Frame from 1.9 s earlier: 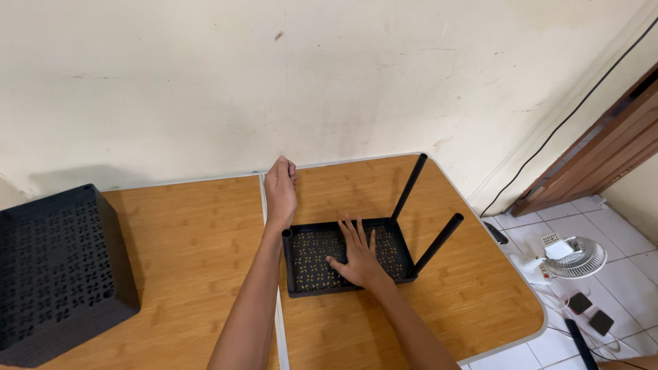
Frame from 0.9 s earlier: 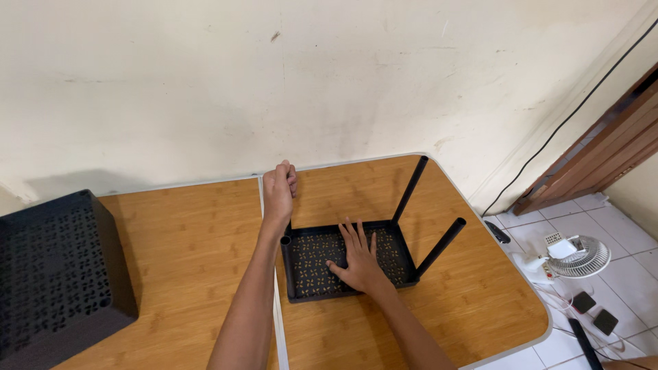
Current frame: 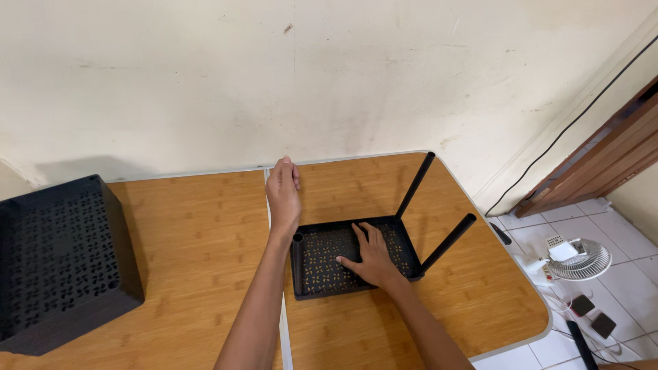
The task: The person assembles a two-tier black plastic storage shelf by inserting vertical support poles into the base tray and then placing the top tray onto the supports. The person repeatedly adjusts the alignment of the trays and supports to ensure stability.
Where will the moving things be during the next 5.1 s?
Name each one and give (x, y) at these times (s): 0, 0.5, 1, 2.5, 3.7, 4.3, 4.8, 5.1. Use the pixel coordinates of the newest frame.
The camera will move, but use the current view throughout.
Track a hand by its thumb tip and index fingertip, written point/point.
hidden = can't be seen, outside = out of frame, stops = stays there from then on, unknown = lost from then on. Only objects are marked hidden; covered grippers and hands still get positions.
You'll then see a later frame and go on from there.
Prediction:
left hand: (285, 159)/(296, 179) (285, 157)/(290, 182) (290, 156)/(293, 182) (287, 158)/(294, 184) (278, 154)/(288, 180) (282, 152)/(284, 178) (281, 153)/(280, 180) (282, 152)/(278, 178)

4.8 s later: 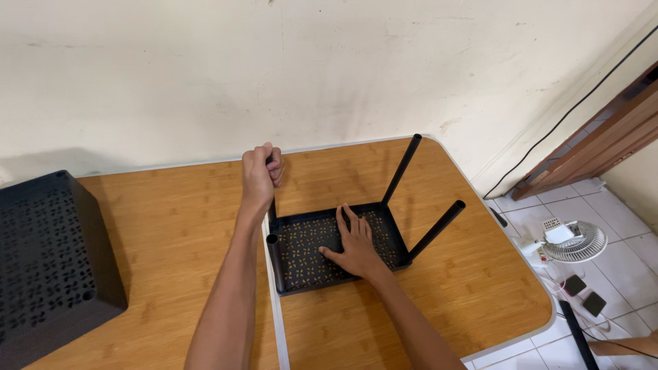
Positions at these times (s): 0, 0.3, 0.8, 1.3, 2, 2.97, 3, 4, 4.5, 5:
black perforated plastic tray with corner poles: (339, 248) (339, 248) (338, 245) (337, 235) (336, 225) (338, 233) (339, 233) (336, 229) (347, 267) (338, 261)
black support pole: (271, 188) (271, 187) (272, 189) (275, 166) (275, 166) (275, 166) (275, 166) (275, 166) (317, 175) (323, 165)
black support pole: (277, 264) (277, 264) (277, 264) (277, 264) (275, 240) (275, 248) (276, 248) (269, 230) (269, 237) (260, 217)
left hand: (266, 141)/(265, 170) (267, 140)/(263, 169) (263, 140)/(271, 167) (242, 183)/(276, 195) (270, 174)/(266, 212) (264, 174)/(274, 189) (264, 175)/(274, 186) (252, 167)/(263, 198) (253, 164)/(263, 196) (255, 172)/(249, 172)
right hand: (321, 250)/(340, 207) (321, 247)/(340, 205) (331, 285)/(337, 248) (325, 271)/(336, 237) (322, 260)/(335, 228) (447, 200)/(440, 189) (449, 197)/(436, 188) (454, 182)/(431, 209) (483, 174)/(449, 203) (476, 191)/(460, 218)

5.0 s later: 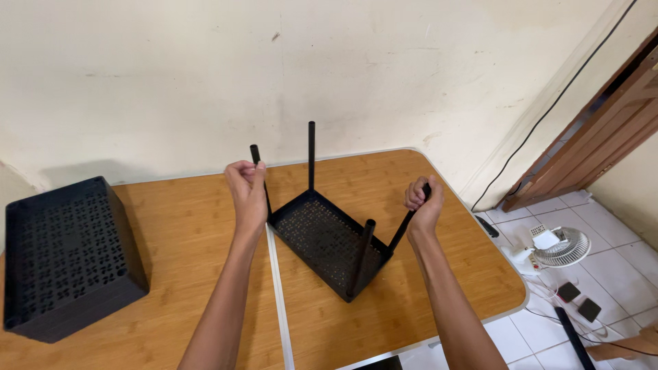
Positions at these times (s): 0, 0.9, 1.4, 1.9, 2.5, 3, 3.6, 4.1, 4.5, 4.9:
black perforated plastic tray with corner poles: (329, 243) (292, 208) (294, 206) (317, 230) (319, 236) (324, 228) (323, 218) (322, 205) stops
black support pole: (311, 156) (301, 133) (302, 131) (316, 146) (338, 154) (348, 148) (351, 149) (361, 142) (358, 147) (358, 147)
black support pole: (263, 185) (250, 135) (253, 134) (369, 163) (382, 183) (391, 179) (387, 183) (384, 180) (381, 186) (381, 186)
left hand: (259, 164)/(254, 166) (274, 180)/(277, 208) (270, 179)/(274, 210) (267, 188)/(262, 215) (258, 174)/(263, 180) (263, 185)/(272, 195) (292, 191)/(292, 211) (281, 170)/(280, 195) (280, 169)/(277, 197) (265, 164)/(271, 195)
right hand: (434, 176)/(423, 198) (353, 175)/(342, 192) (352, 178)/(352, 199) (353, 215)/(340, 209) (331, 266)/(339, 231) (322, 251)/(340, 221) (314, 250)/(340, 219) (305, 237)/(335, 214) (311, 238)/(334, 215) (310, 240)/(335, 212)

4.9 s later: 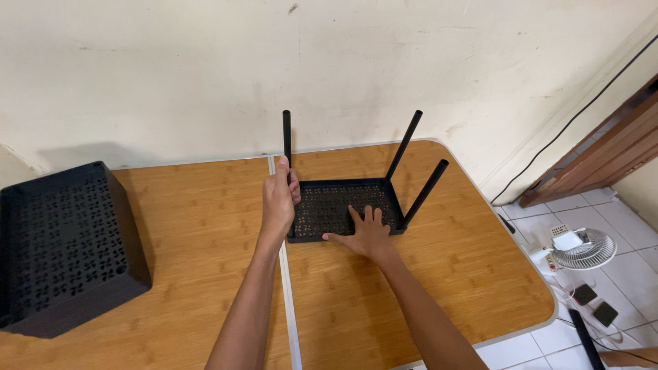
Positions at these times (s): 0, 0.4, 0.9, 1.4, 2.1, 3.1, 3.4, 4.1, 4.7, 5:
left hand: (280, 157)/(286, 192) (280, 156)/(288, 192) (289, 156)/(289, 193) (281, 160)/(289, 193) (283, 169)/(287, 204) (289, 170)/(283, 205) (290, 173)/(284, 204) (273, 131)/(262, 128) (283, 125)/(286, 149) (285, 125)/(280, 150)
right hand: (324, 241)/(352, 210) (325, 241)/(350, 209) (326, 241)/(346, 206) (328, 243)/(341, 210) (328, 248)/(339, 216) (334, 237)/(339, 212) (334, 238)/(339, 214) (333, 230)/(342, 197) (333, 233)/(347, 195) (334, 232)/(348, 194)

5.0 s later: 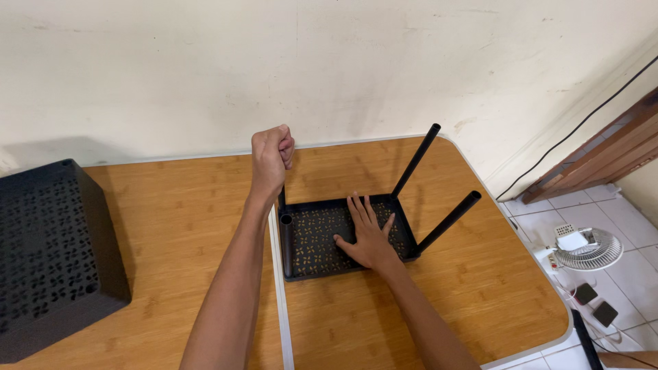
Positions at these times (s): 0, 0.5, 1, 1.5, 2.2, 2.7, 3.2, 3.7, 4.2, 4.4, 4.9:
left hand: (281, 125)/(277, 153) (270, 123)/(280, 146) (269, 124)/(279, 154) (275, 126)/(285, 155) (273, 125)/(282, 157) (272, 125)/(275, 157) (275, 125)/(276, 157) (258, 139)/(259, 144) (279, 177)/(291, 209) (285, 170)/(289, 210) (279, 171)/(287, 200)
right hand: (334, 240)/(350, 198) (333, 239)/(349, 198) (334, 239)/(350, 197) (334, 239)/(349, 197) (333, 240)/(348, 198) (334, 240)/(350, 198) (344, 233)/(345, 223) (337, 273)/(348, 240) (336, 246)/(340, 223) stops

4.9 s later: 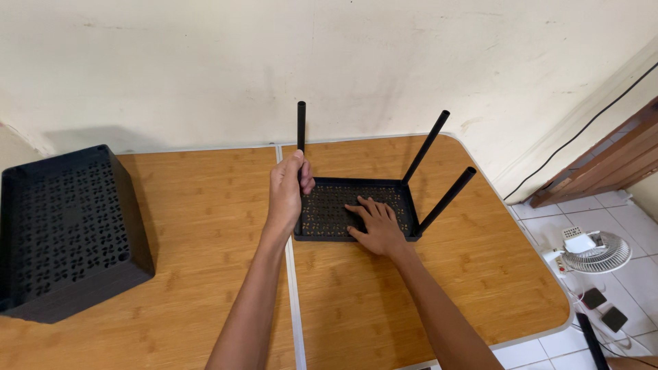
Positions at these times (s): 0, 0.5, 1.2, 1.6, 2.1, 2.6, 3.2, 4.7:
black perforated plastic tray with corner poles: (355, 210) (355, 210) (355, 210) (355, 210) (355, 210) (355, 210) (355, 224) (360, 226)
left hand: (296, 150)/(302, 177) (293, 156)/(296, 189) (291, 153)/(294, 186) (293, 156)/(302, 188) (291, 158)/(303, 190) (290, 159)/(296, 190) (296, 174)/(298, 206) (297, 111)/(307, 132)
right hand: (349, 229)/(348, 205) (348, 230)/(348, 208) (349, 232)/(350, 209) (349, 232)/(348, 210) (350, 233)/(349, 211) (352, 236)/(354, 199) (350, 228)/(352, 196) (388, 194)/(389, 176)

